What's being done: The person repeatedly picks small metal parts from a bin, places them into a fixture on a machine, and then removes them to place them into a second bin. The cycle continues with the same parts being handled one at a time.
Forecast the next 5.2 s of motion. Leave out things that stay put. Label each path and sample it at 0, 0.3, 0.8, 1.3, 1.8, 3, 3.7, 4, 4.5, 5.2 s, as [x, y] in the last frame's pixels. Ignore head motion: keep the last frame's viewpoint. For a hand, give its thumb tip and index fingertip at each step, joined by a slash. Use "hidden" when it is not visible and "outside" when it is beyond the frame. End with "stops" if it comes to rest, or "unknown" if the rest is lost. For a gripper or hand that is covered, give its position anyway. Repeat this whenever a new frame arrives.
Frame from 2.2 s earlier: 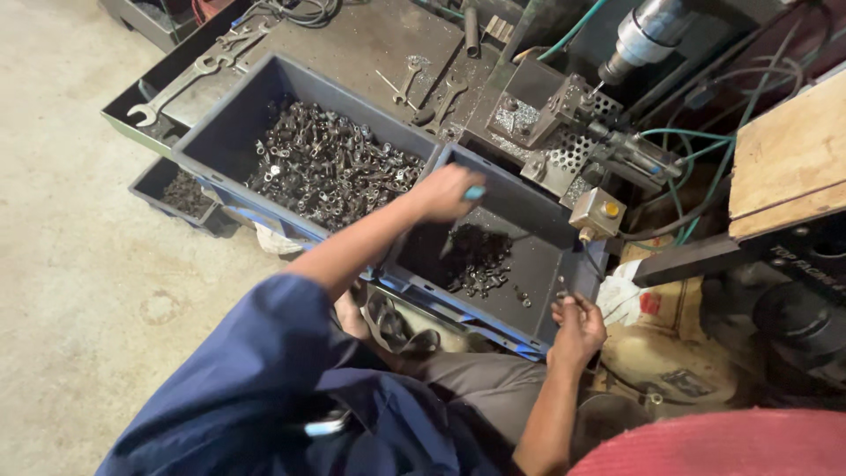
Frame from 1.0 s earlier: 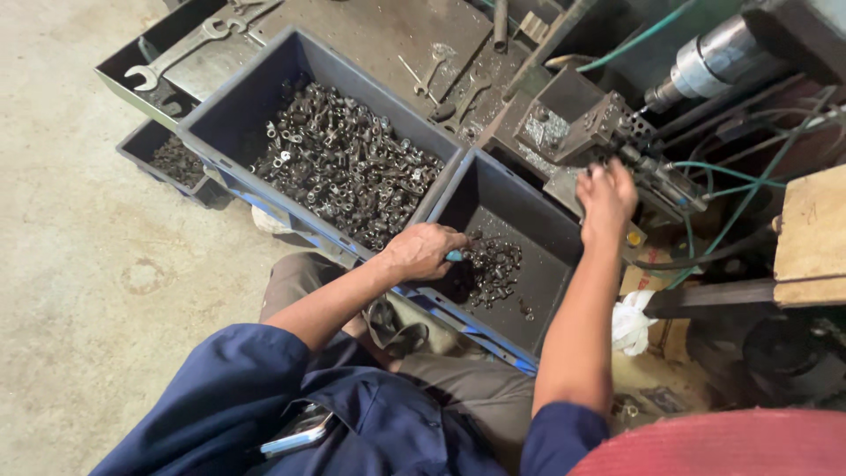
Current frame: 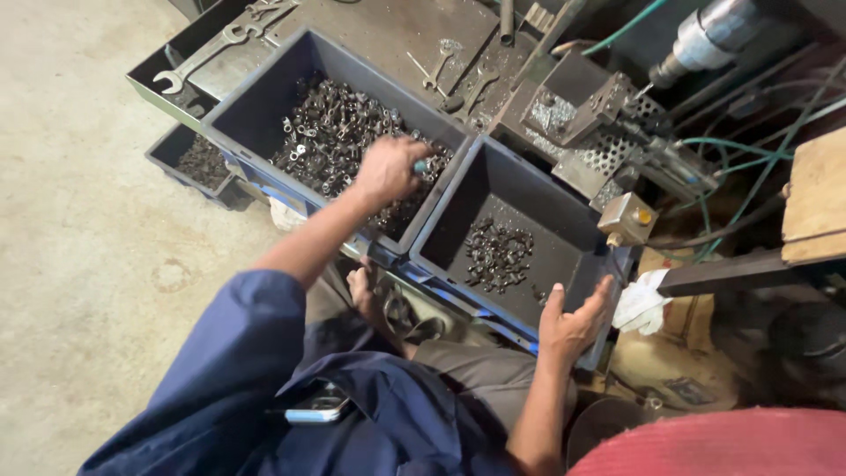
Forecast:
blue-handled thin file: [424, 164] [398, 146] [390, 152] [393, 157] [481, 201] [474, 260] [627, 123] [642, 124] [627, 110] [490, 216]
small metal rocker lever: hidden hidden hidden hidden [489, 256] [615, 299] [603, 299] [602, 299] [600, 297] [604, 150]
left hand: [415, 173]/[426, 158] [385, 174]/[383, 175] [390, 191]/[380, 183] [393, 187]/[393, 174] [468, 254]/[478, 233] [457, 270]/[482, 243] [602, 120]/[602, 112] [626, 116]/[623, 116] [600, 118]/[604, 109] [468, 227]/[481, 217]
right hand: [559, 285]/[612, 275] [549, 292]/[591, 281] [555, 285]/[596, 274] [531, 287]/[548, 274] [496, 269]/[501, 248] [610, 311]/[621, 309] [599, 310]/[610, 308] [599, 310]/[608, 308] [599, 309]/[607, 306] [614, 151]/[622, 149]

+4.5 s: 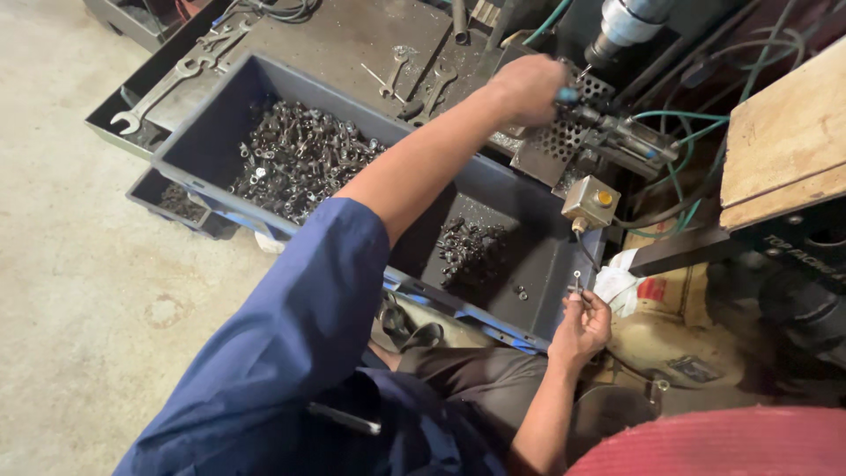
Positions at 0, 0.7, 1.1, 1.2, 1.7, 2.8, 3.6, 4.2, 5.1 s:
blue-handled thin file: [570, 93] [451, 216] [452, 216] [452, 216] [451, 214] [393, 167] [367, 166] stops
small metal rocker lever: [576, 286] [557, 136] [564, 110] hidden hidden hidden hidden hidden hidden
left hand: [544, 104]/[548, 95] [431, 230]/[442, 218] [432, 228]/[445, 216] [432, 228]/[444, 217] [433, 228]/[445, 215] [377, 178]/[392, 164] [358, 195]/[355, 196] [360, 193]/[364, 188] [358, 193]/[356, 192]
right hand: [576, 297]/[584, 293] [567, 136]/[575, 132] [576, 96]/[581, 93] [574, 96]/[578, 92] [590, 194]/[609, 180] [510, 280]/[587, 272] [521, 283]/[572, 270] [541, 278]/[548, 270] [495, 279]/[511, 263]

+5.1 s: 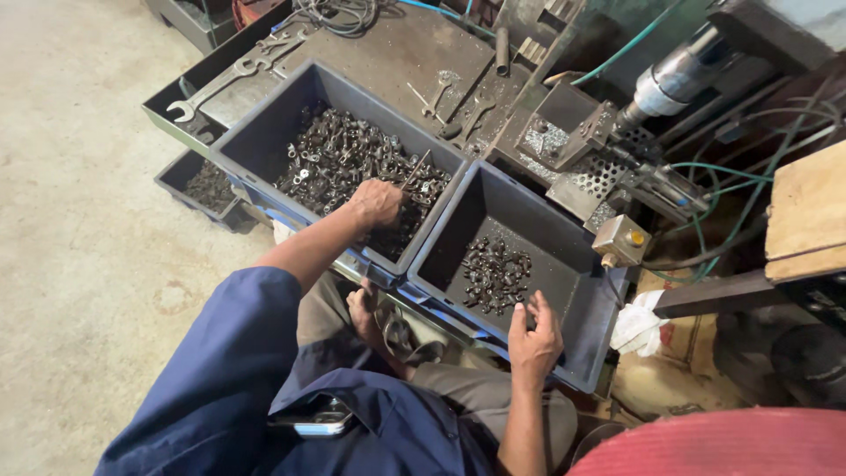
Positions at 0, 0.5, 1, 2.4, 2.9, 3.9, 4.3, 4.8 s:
blue-handled thin file: [407, 180] [416, 227] [459, 299] [621, 134] [481, 218] [489, 229] stops
small metal rocker lever: hidden [427, 230] [481, 300] [563, 316] [574, 288] [598, 184] [600, 171] [600, 155]
left hand: [395, 208]/[392, 206] [424, 231]/[421, 231] [482, 279]/[482, 294] [594, 148]/[595, 147] [481, 220]/[489, 211] [469, 237]/[489, 217] stops
right hand: [523, 306]/[540, 293] [502, 287]/[529, 263] [475, 301]/[490, 280] [567, 326]/[571, 322] [582, 293]/[585, 290] [613, 172]/[607, 169] [609, 170]/[615, 165] [604, 155]/[613, 146]

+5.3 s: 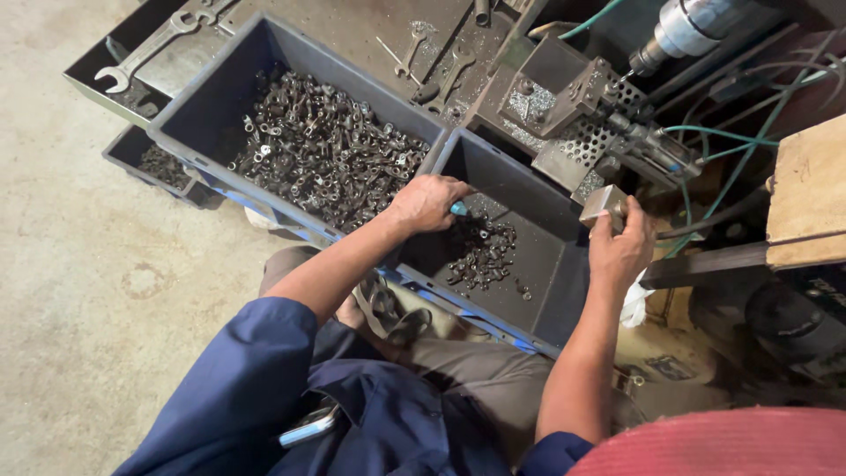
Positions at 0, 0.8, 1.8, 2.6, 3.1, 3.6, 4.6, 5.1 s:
blue-handled thin file: [471, 201] [471, 188] [348, 121] [337, 126] [333, 118] [467, 211] [587, 124] [585, 101]
small metal rocker lever: hidden hidden hidden hidden hidden [480, 260] [516, 300] [529, 286]
left hand: [450, 213]/[471, 190] [450, 207]/[472, 185] [338, 157]/[331, 164] [334, 158]/[329, 166] [341, 158]/[334, 154] [465, 268]/[470, 250] [566, 124]/[567, 117] [561, 121]/[569, 112]
right hand: [606, 214]/[631, 198] [553, 246]/[614, 236] [510, 284]/[563, 271] [503, 287]/[553, 272] [501, 294]/[541, 276] [477, 274]/[489, 242] [528, 295]/[534, 295] [532, 295]/[539, 294]

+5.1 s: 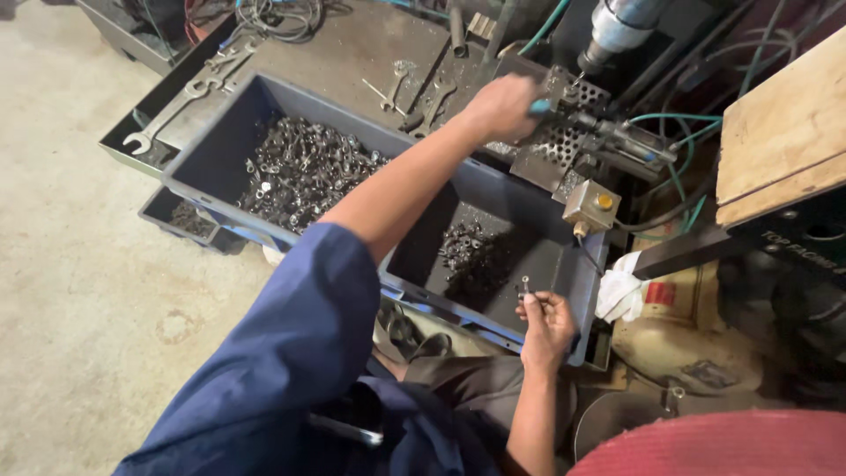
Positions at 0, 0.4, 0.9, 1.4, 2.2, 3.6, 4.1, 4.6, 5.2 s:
blue-handled thin file: [546, 103] [452, 219] [452, 217] [453, 215] [451, 215] [322, 181] [327, 175] [311, 150] [436, 218]
small metal rocker lever: [526, 290] [540, 223] [562, 124] hidden hidden hidden hidden hidden hidden
left hand: [527, 124]/[533, 116] [436, 229]/[449, 216] [434, 231]/[449, 215] [435, 229]/[450, 213] [434, 230]/[448, 214] [319, 194]/[314, 200] [317, 198]/[314, 203] [311, 186]/[318, 175] [436, 263]/[437, 254]
right hand: [530, 298]/[537, 296] [554, 232]/[555, 228] [572, 115]/[578, 113] [566, 119]/[576, 107] [584, 206]/[604, 200] [599, 303]/[661, 316] [577, 296]/[645, 299] [570, 295]/[630, 292] [442, 286]/[450, 259]

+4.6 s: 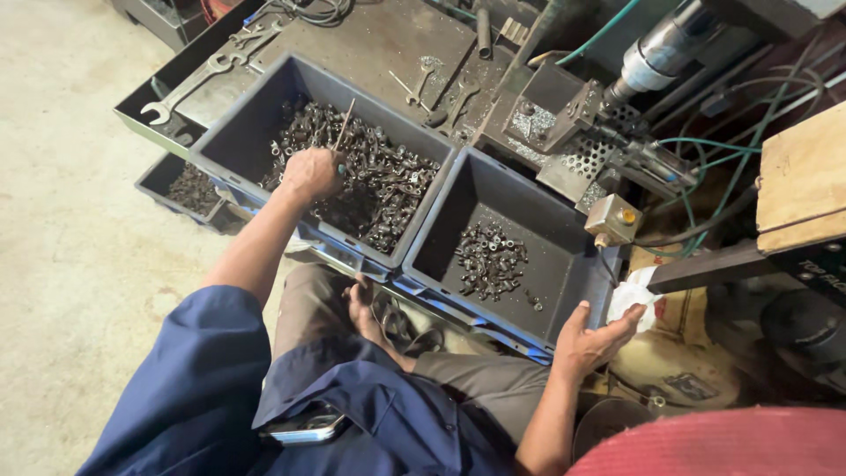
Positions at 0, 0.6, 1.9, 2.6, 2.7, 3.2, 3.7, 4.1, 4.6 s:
blue-handled thin file: [338, 140] [469, 220] [508, 199] [594, 120] [559, 135] [477, 216] stops
small metal rocker lever: hidden [472, 276] [600, 304] [587, 299] [586, 298] [576, 185] [595, 157] [587, 155] [591, 137]
left hand: [335, 176]/[343, 165] [466, 265]/[467, 256] [510, 208]/[513, 195] [572, 134]/[579, 126] [548, 151]/[554, 142] [460, 223]/[475, 208] stops
right hand: [585, 305]/[645, 307] [464, 287]/[473, 261] [591, 308]/[601, 305] [586, 311]/[592, 308] [585, 309]/[592, 306] [587, 182]/[589, 181] [608, 149]/[602, 146] [595, 155]/[601, 152] [608, 127]/[609, 127]

